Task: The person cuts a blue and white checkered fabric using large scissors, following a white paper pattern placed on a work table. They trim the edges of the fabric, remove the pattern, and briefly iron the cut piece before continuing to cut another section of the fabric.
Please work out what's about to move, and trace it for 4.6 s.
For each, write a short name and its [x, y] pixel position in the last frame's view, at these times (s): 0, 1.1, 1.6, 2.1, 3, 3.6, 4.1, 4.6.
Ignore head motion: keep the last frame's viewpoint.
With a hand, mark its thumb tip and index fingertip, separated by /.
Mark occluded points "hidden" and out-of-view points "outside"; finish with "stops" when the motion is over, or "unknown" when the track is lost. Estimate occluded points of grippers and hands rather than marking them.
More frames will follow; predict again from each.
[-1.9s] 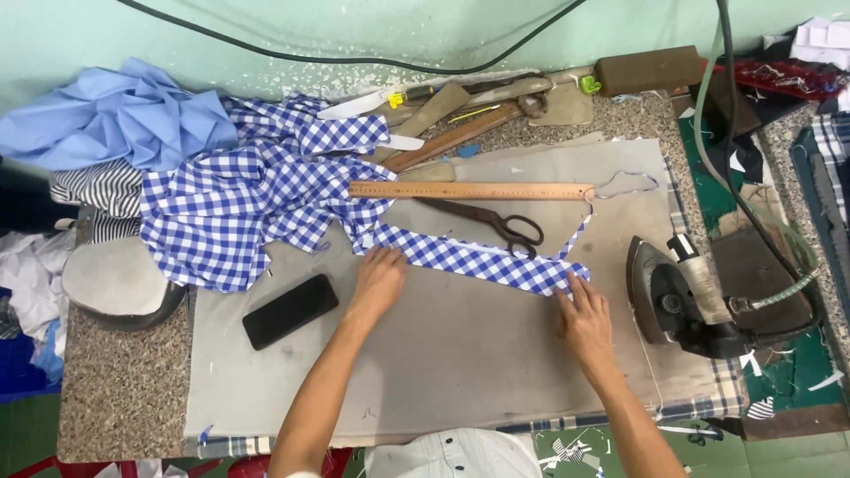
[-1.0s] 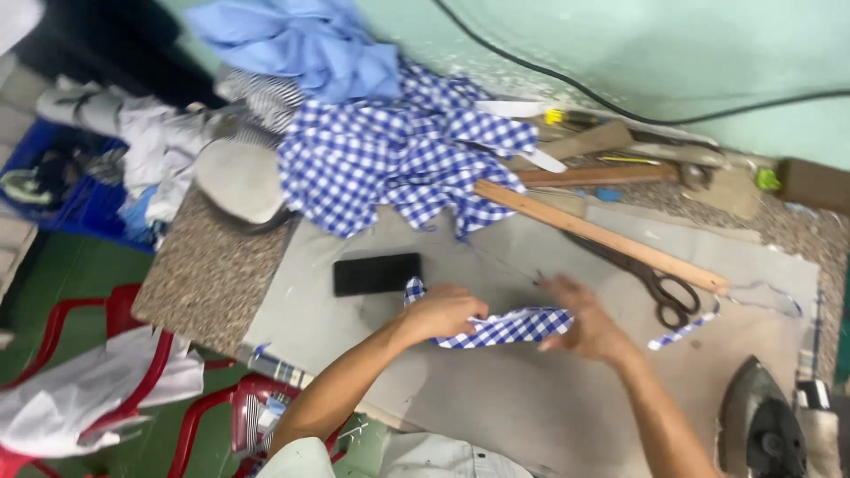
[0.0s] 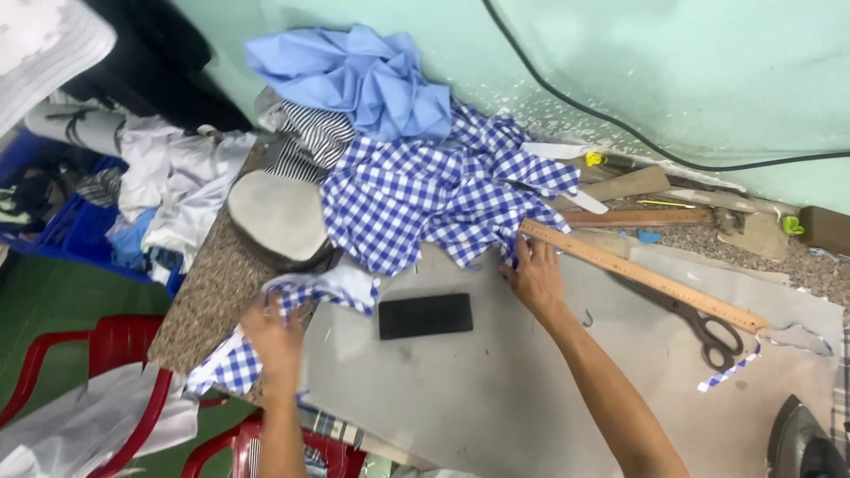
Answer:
large blue checkered fabric: [425, 199] hidden outside [727, 434] [559, 389] [591, 404] [586, 406] [634, 304]
wide checkered collar piece with white backing: [272, 319] [296, 329] stops
black smartphone: [425, 316] [428, 261] stops
left hand: [304, 314]/[285, 296] [461, 283]/[454, 262] [562, 340]/[580, 342] [549, 277]/[531, 256] [489, 440]/[492, 424] [460, 422]/[476, 404] [377, 332]/[393, 312] [250, 312]/[252, 301]

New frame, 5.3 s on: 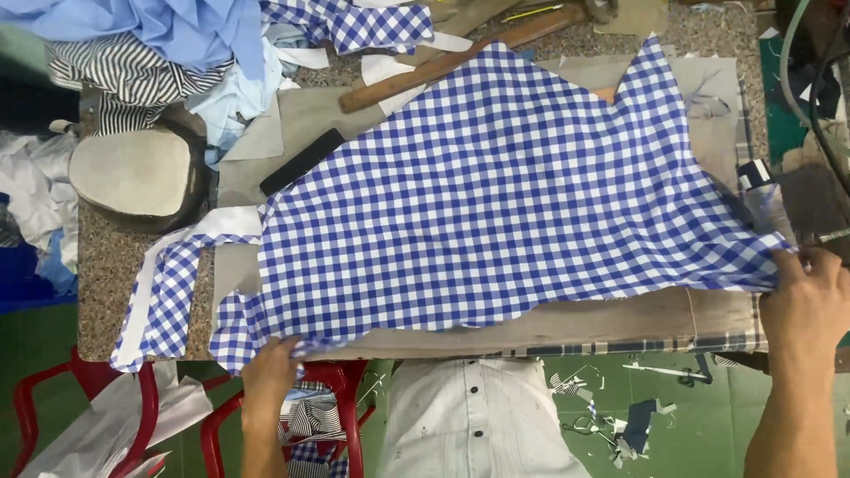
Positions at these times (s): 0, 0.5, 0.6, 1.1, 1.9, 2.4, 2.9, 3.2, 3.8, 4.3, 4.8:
large blue checkered fabric: [491, 206] [456, 209] [463, 208] [507, 228] [495, 225] [494, 227] [494, 227] [494, 227] [510, 222] [498, 238] [477, 232]
wide checkered collar piece with white backing: [173, 266] [173, 266] [173, 266] [173, 266] [173, 266] [128, 291] [149, 254] [652, 316] [550, 307] [453, 342] [453, 342]
left hand: [293, 359]/[301, 338] [344, 283]/[328, 264] [347, 281]/[328, 262] [378, 277]/[362, 259] [378, 294]/[362, 265] [226, 241]/[228, 247] [135, 226]/[134, 227] [394, 257]/[378, 236] [393, 291]/[376, 268] [311, 289]/[298, 271] [264, 279]/[246, 262]
right hand: [789, 290]/[779, 253] [518, 263]/[525, 231] [528, 254]/[537, 225] [561, 258]/[579, 231] [537, 268]/[550, 243] [536, 269]/[548, 242] [537, 266]/[552, 244] [591, 289]/[600, 267] [657, 316]/[693, 289] [584, 288]/[599, 262] [605, 306]/[617, 277]

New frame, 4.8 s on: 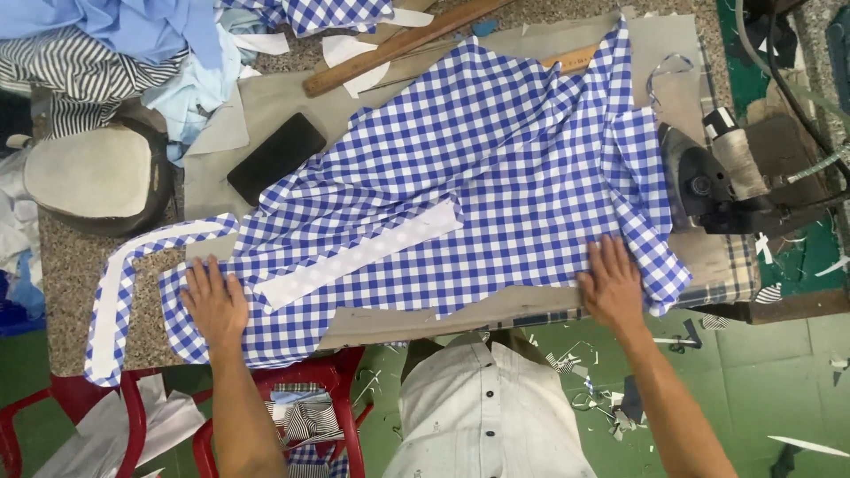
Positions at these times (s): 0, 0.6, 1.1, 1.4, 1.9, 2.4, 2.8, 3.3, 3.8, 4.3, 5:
large blue checkered fabric: [445, 206] [458, 202] [458, 202] [458, 202] [458, 202] [458, 202] [458, 202] [458, 202] [442, 199] [439, 221] [432, 219]
wide checkered collar piece with white backing: [361, 252] [397, 273] [431, 286] [461, 280] [434, 279] stops
large dark scissors: hidden hidden hidden hidden hidden hidden hidden hidden hidden [498, 88] [535, 2]
left hand: [231, 274]/[212, 259] [438, 258]/[411, 228] [471, 306]/[445, 263] [516, 306]/[488, 264] [429, 304]/[395, 277] [425, 300]/[395, 275] [423, 302]/[397, 277] [422, 305]/[390, 279] [419, 304]/[383, 279] [422, 307]/[384, 282] [394, 272]/[364, 255]
right hand: [580, 271]/[590, 241] [564, 280]/[574, 250] [583, 278]/[595, 252] [540, 292]/[544, 262] [521, 295]/[520, 267] [518, 293]/[519, 265] [518, 291]/[520, 261] [547, 205]/[551, 185] [541, 105]/[540, 114] [508, 98]/[496, 79] outside

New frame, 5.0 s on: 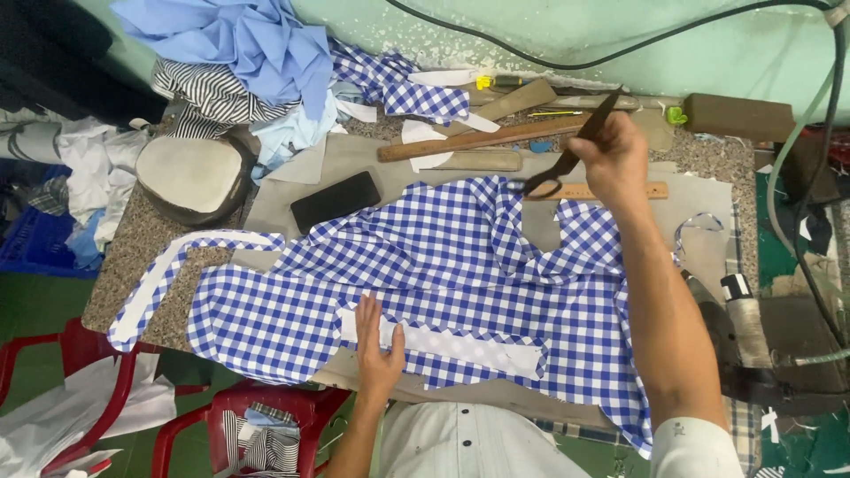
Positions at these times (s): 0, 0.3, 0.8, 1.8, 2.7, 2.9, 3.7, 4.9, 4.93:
large dark scissors: [578, 146] [485, 293] [467, 339] [540, 460] [543, 421] [562, 425] [612, 410] [596, 394] [594, 394]
left hand: [399, 328]/[379, 304] [507, 322]/[508, 303] [473, 326]/[490, 322] [463, 387]/[445, 344] [467, 385]/[453, 345] [468, 384]/[452, 346] [544, 391]/[542, 386] [538, 388]/[543, 388] [538, 387]/[543, 388]
right hand: [570, 142]/[584, 129] [481, 272]/[478, 257] [510, 401]/[501, 366] outside [535, 439]/[521, 453] [565, 452]/[545, 477] [649, 436]/[642, 439] [636, 420]/[620, 408] [629, 418]/[613, 408]

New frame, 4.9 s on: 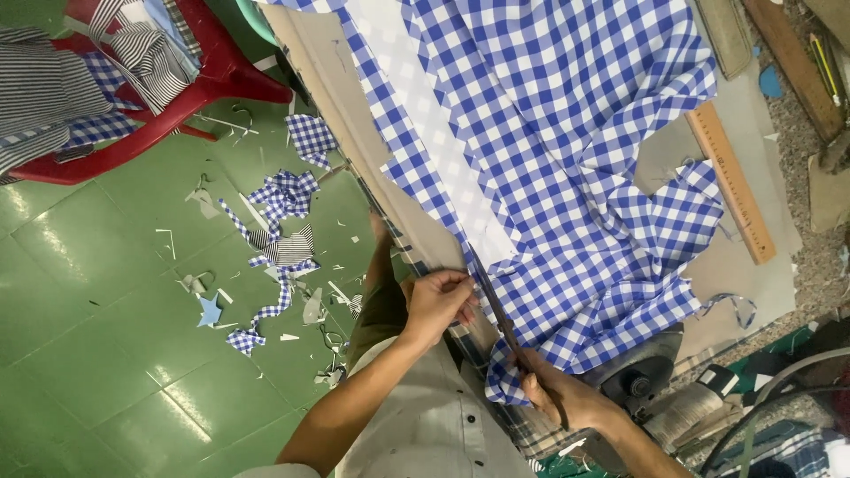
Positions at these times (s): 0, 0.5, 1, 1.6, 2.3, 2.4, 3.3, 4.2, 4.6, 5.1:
large dark scissors: [510, 332] [489, 286] [480, 253] [474, 231] [464, 212] [455, 196] [418, 130] [411, 109] [422, 165] [258, 76]
left hand: [474, 281]/[477, 285] [473, 284]/[475, 287] [473, 287]/[476, 288] [433, 221]/[412, 176] [420, 217]/[407, 170] [419, 217]/[407, 169] [416, 213]/[409, 165] [421, 187]/[401, 151] [355, 84]/[337, 69] outside
right hand: [523, 379]/[507, 352] [504, 339]/[493, 337] [498, 295]/[486, 309] [488, 269]/[480, 284] [483, 254]/[463, 251] [482, 225]/[464, 219] [429, 161]/[432, 192] [433, 140]/[429, 190] [418, 210]/[405, 219] [203, 106]/[197, 124]

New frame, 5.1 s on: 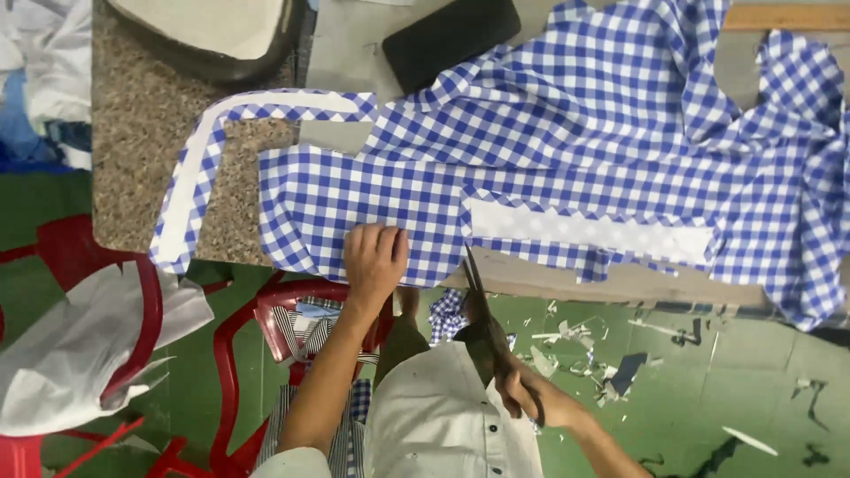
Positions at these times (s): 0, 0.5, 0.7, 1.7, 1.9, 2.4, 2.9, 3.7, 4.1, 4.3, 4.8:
large dark scissors: [489, 325] [464, 302] [464, 301] [462, 277] [458, 270] [572, 349] [764, 361] outside outside outside [847, 259]
left hand: [403, 231]/[395, 230] [400, 233]/[395, 233] [400, 234]/[394, 232] [402, 234]/[397, 232] [401, 233]/[397, 231] [414, 238]/[402, 232] [620, 304]/[606, 271] [736, 285]/[733, 262] [793, 302]/[775, 285] [787, 289]/[765, 273] [816, 281]/[790, 267]
right hand: [509, 378]/[490, 380] [458, 344]/[457, 353] [464, 351]/[462, 366] [465, 320]/[446, 324] [459, 307]/[442, 314] [571, 395]/[553, 398] [781, 411]/[734, 396] outside outside outside outside

